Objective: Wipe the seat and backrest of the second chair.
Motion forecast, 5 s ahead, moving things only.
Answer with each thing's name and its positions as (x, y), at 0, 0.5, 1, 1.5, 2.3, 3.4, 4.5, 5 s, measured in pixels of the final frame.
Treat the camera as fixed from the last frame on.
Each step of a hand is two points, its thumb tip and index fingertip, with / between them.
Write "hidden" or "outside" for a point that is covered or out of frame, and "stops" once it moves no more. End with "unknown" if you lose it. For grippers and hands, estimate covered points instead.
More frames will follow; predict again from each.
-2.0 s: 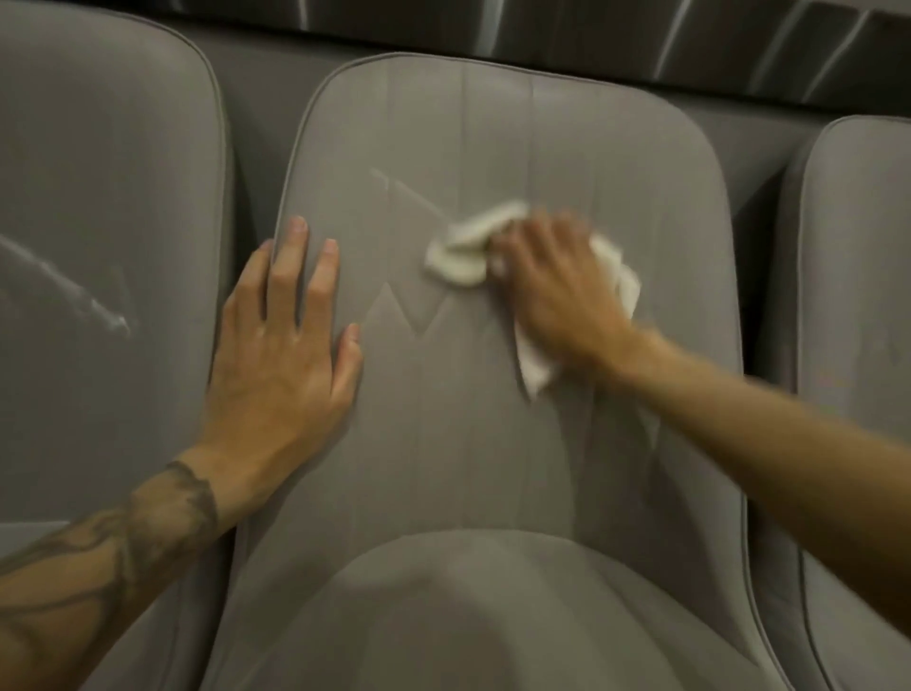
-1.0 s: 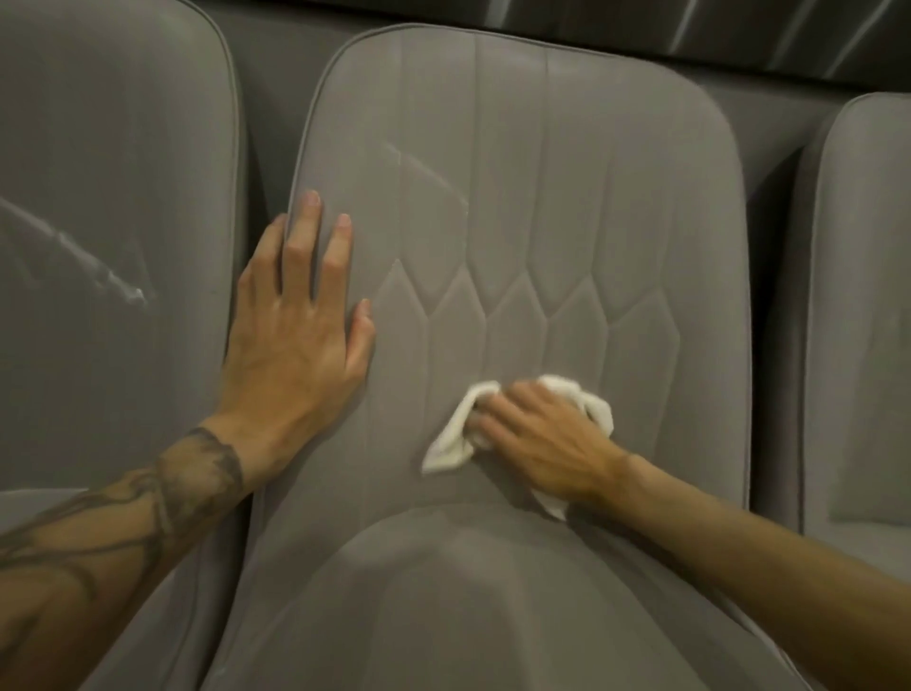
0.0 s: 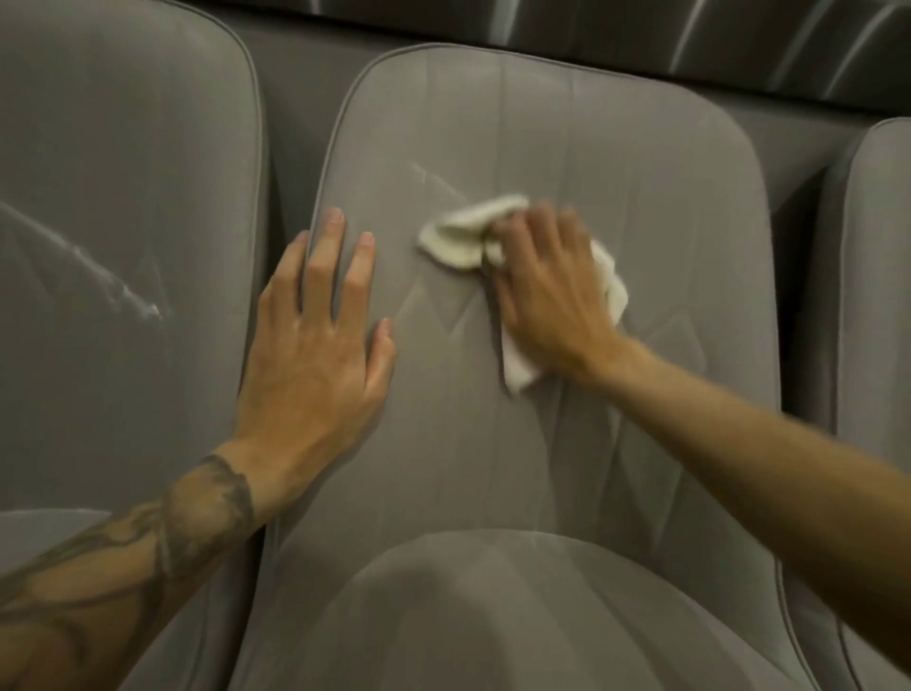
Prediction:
white cleaning cloth: (521, 274) (497, 213) (512, 194) (506, 309) (472, 474) (445, 238) (388, 223) (349, 285)
left hand: (379, 319)/(353, 233) (377, 319)/(352, 234) (374, 321)/(353, 235) (370, 323)/(353, 237) (367, 318)/(351, 231) (313, 325)/(283, 242) (268, 386)/(266, 317) (213, 584)/(222, 502)
right hand: (492, 254)/(497, 238) (465, 190)/(479, 174) (486, 166)/(497, 151) (480, 296)/(482, 281) (446, 484)/(434, 461) (410, 217)/(417, 200) (379, 188)/(388, 178) (338, 251)/(349, 237)

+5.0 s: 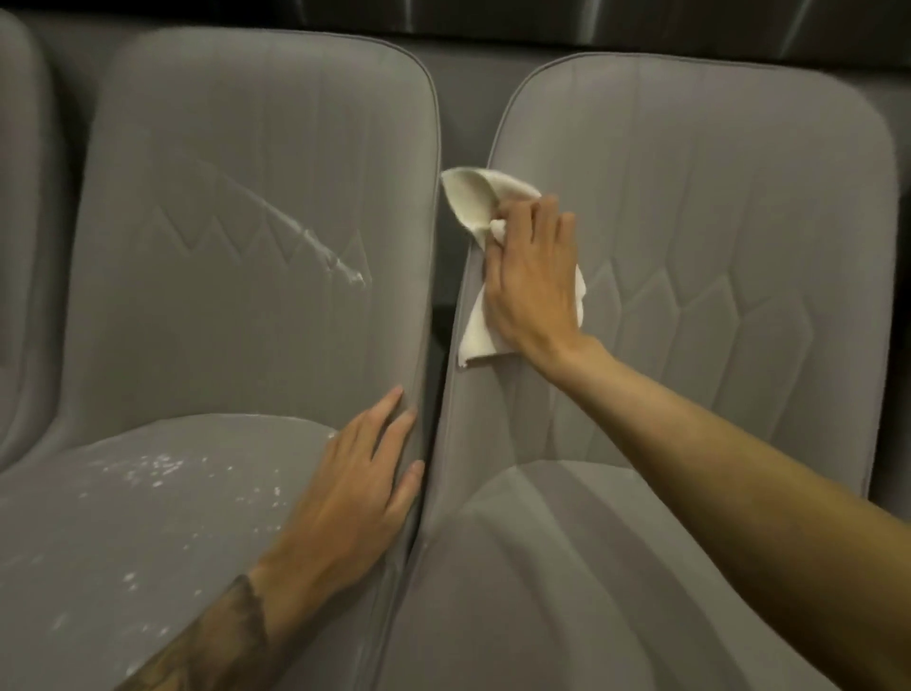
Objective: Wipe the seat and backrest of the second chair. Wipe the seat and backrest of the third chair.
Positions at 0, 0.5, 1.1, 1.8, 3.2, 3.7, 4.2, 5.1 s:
white cleaning cloth: (505, 259) (478, 530) (752, 556) (597, 489) (321, 516) (296, 473) stops
left hand: (415, 461)/(410, 412) (404, 522)/(403, 498) (457, 536)/(416, 512) (457, 527)/(422, 481) (196, 492)/(223, 464) (130, 456)/(148, 437) (104, 455)/(134, 450) (109, 453)/(138, 445)
right hand: (501, 233)/(507, 222) (453, 532)/(455, 527) (735, 532)/(743, 522) (590, 473)/(588, 450) (300, 490)/(328, 480) (296, 444)/(311, 437) (295, 438)/(311, 431) (290, 443)/(302, 433)

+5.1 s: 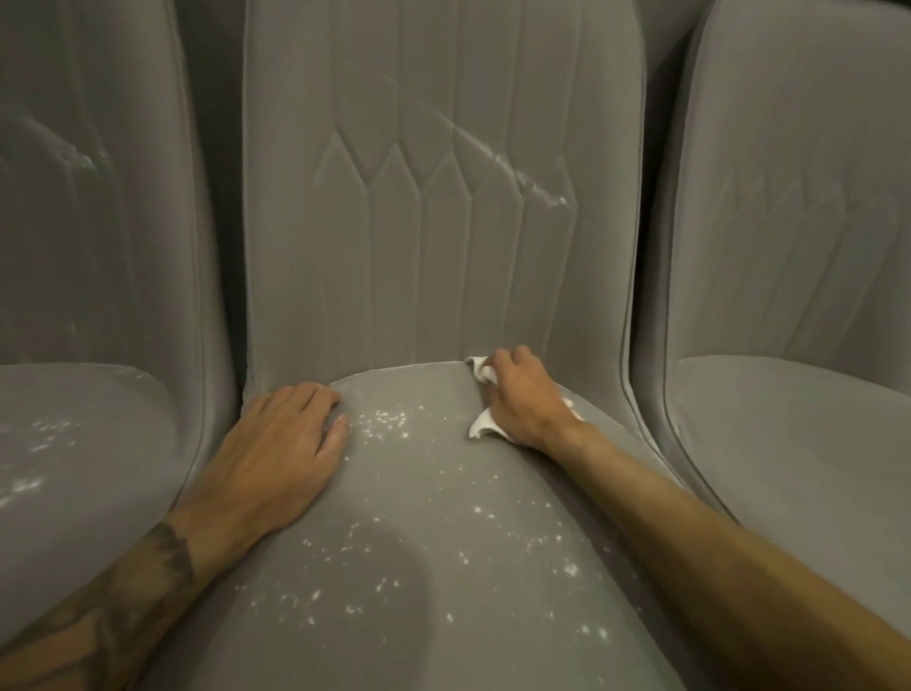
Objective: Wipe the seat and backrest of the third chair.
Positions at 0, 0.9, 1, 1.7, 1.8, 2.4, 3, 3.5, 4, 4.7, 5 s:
white cleaning cloth: (505, 400) (489, 403) (445, 432) (437, 412) (403, 433) (478, 456) (583, 445) (574, 488) (630, 533) (646, 649) (665, 521)
left hand: (340, 418)/(339, 410) (335, 419)/(339, 409) (333, 418)/(339, 408) (329, 421)/(339, 413) (329, 421)/(340, 414) (326, 425)/(336, 409) (327, 425)/(335, 410) (327, 419)/(335, 408) (328, 424)/(330, 410) (331, 422)/(332, 409) (320, 426)/(317, 422)
right hand: (495, 380)/(494, 370) (475, 384)/(482, 369) (427, 418)/(423, 404) (429, 388)/(426, 376) (381, 413)/(379, 398) (466, 449)/(451, 434) (573, 432)/(564, 417) (557, 473)/(542, 455) (607, 513)/(588, 494) (619, 608)/(594, 587) (653, 510)/(646, 492)

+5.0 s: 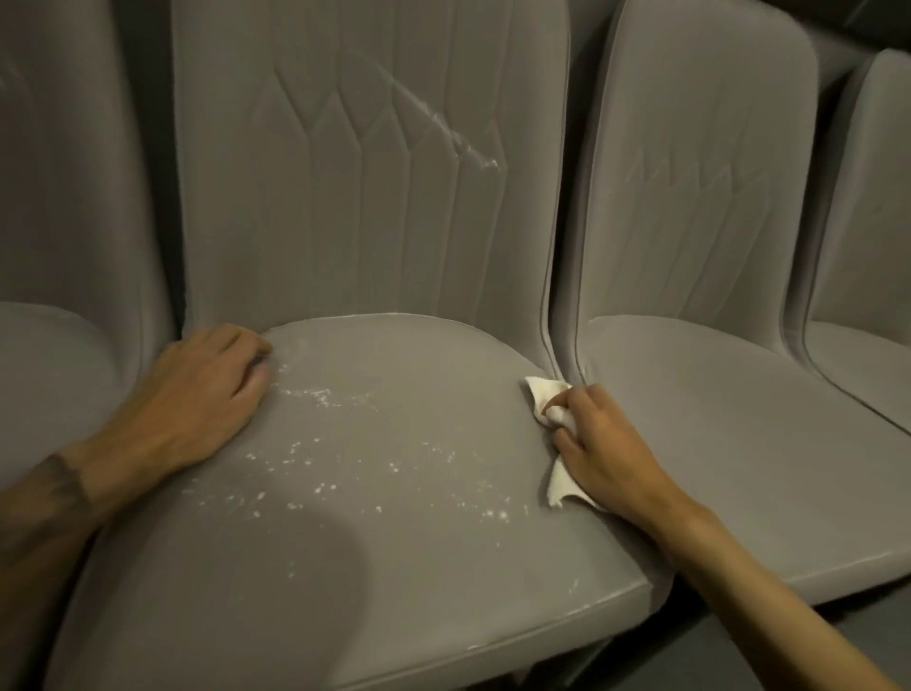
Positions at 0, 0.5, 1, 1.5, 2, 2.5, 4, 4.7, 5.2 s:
white cleaning cloth: (565, 439) (564, 439) (599, 490) (610, 517) (558, 515) (581, 487) (398, 466) (426, 387) (367, 407)
left hand: (264, 361)/(261, 360) (186, 424)/(181, 402) (185, 439)/(184, 404) (211, 413)/(199, 403) (200, 409)/(191, 412) (194, 425)/(186, 427) (199, 405)/(194, 394) (189, 417)/(191, 412) (185, 415)/(194, 411)
right hand: (556, 430)/(552, 417) (565, 418)/(574, 417) (590, 472)/(594, 458) (605, 486)/(616, 487) (557, 482)/(563, 473) (589, 454)/(597, 453) (387, 447)/(390, 435) (420, 363)/(431, 361) (354, 384)/(360, 379)

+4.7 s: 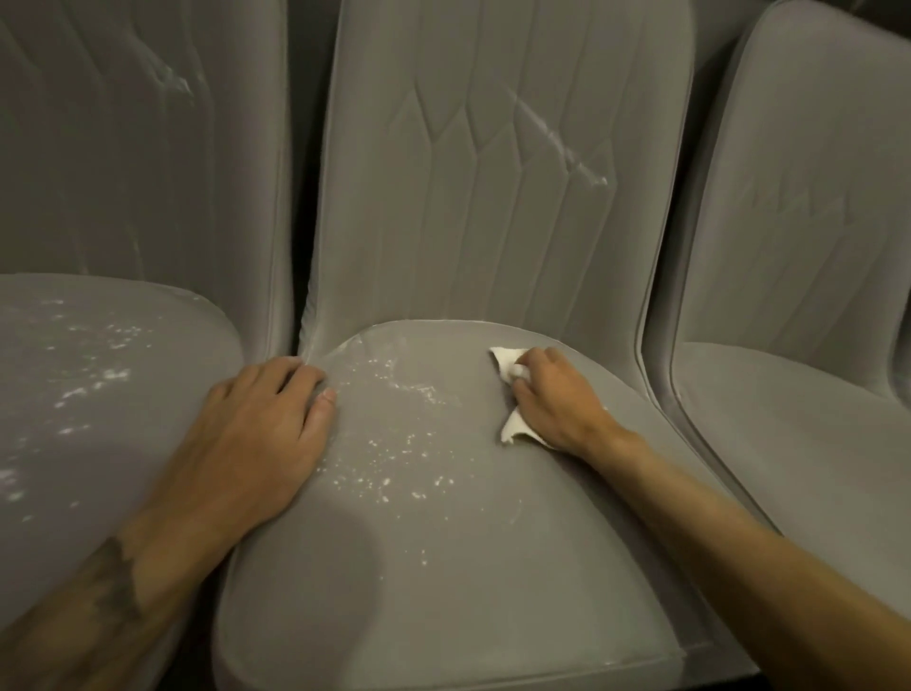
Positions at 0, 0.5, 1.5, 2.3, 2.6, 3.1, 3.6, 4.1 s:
white cleaning cloth: (520, 395) (467, 408) (416, 393) (354, 393) (360, 361) (339, 403) (366, 375) (335, 381)
left hand: (315, 399)/(310, 396) (314, 396)/(313, 395) (302, 400)/(311, 390) (267, 405)/(272, 394) (260, 411)/(266, 403) (263, 404)/(271, 400) (261, 410)/(271, 408) (258, 408)/(266, 409)
right hand: (517, 370)/(525, 370) (457, 384)/(460, 381) (401, 378)/(395, 369) (330, 371)/(328, 367) (338, 340)/(343, 336) (312, 381)/(309, 372) (348, 366)/(342, 354) (313, 366)/(313, 354)

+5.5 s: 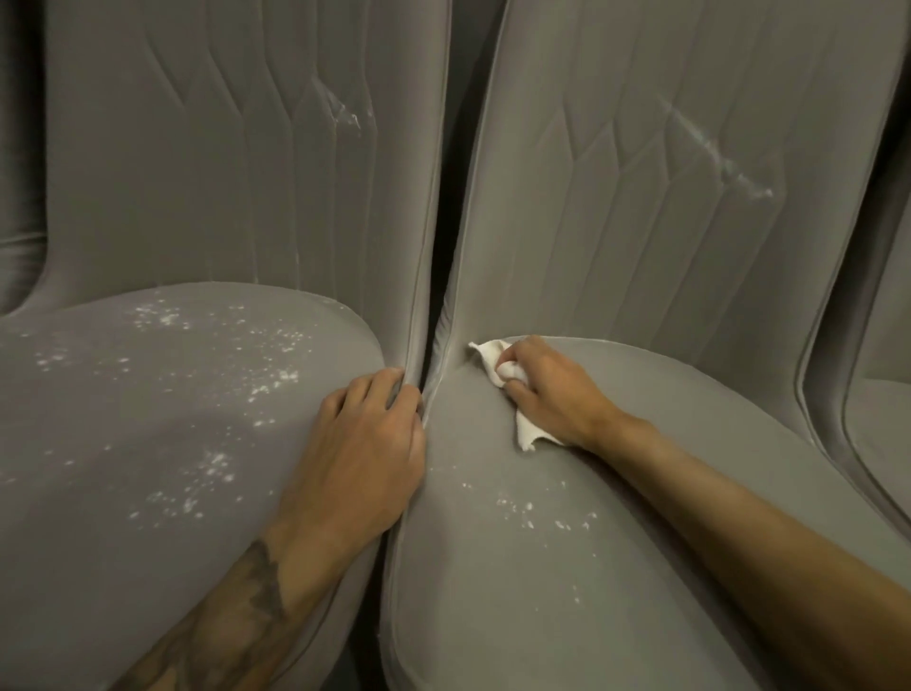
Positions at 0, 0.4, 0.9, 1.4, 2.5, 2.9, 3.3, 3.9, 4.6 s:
white cleaning cloth: (518, 393) (518, 403) (539, 472) (583, 503) (609, 492) (639, 529) (665, 569) (755, 619) (654, 664)
right hand: (506, 375)/(501, 363) (503, 373)/(500, 374) (514, 446)/(504, 437) (554, 475)/(540, 464) (580, 463)/(572, 446) (606, 494)/(596, 478) (623, 534)/(618, 515) (725, 571)/(720, 551) (606, 606)/(605, 577)

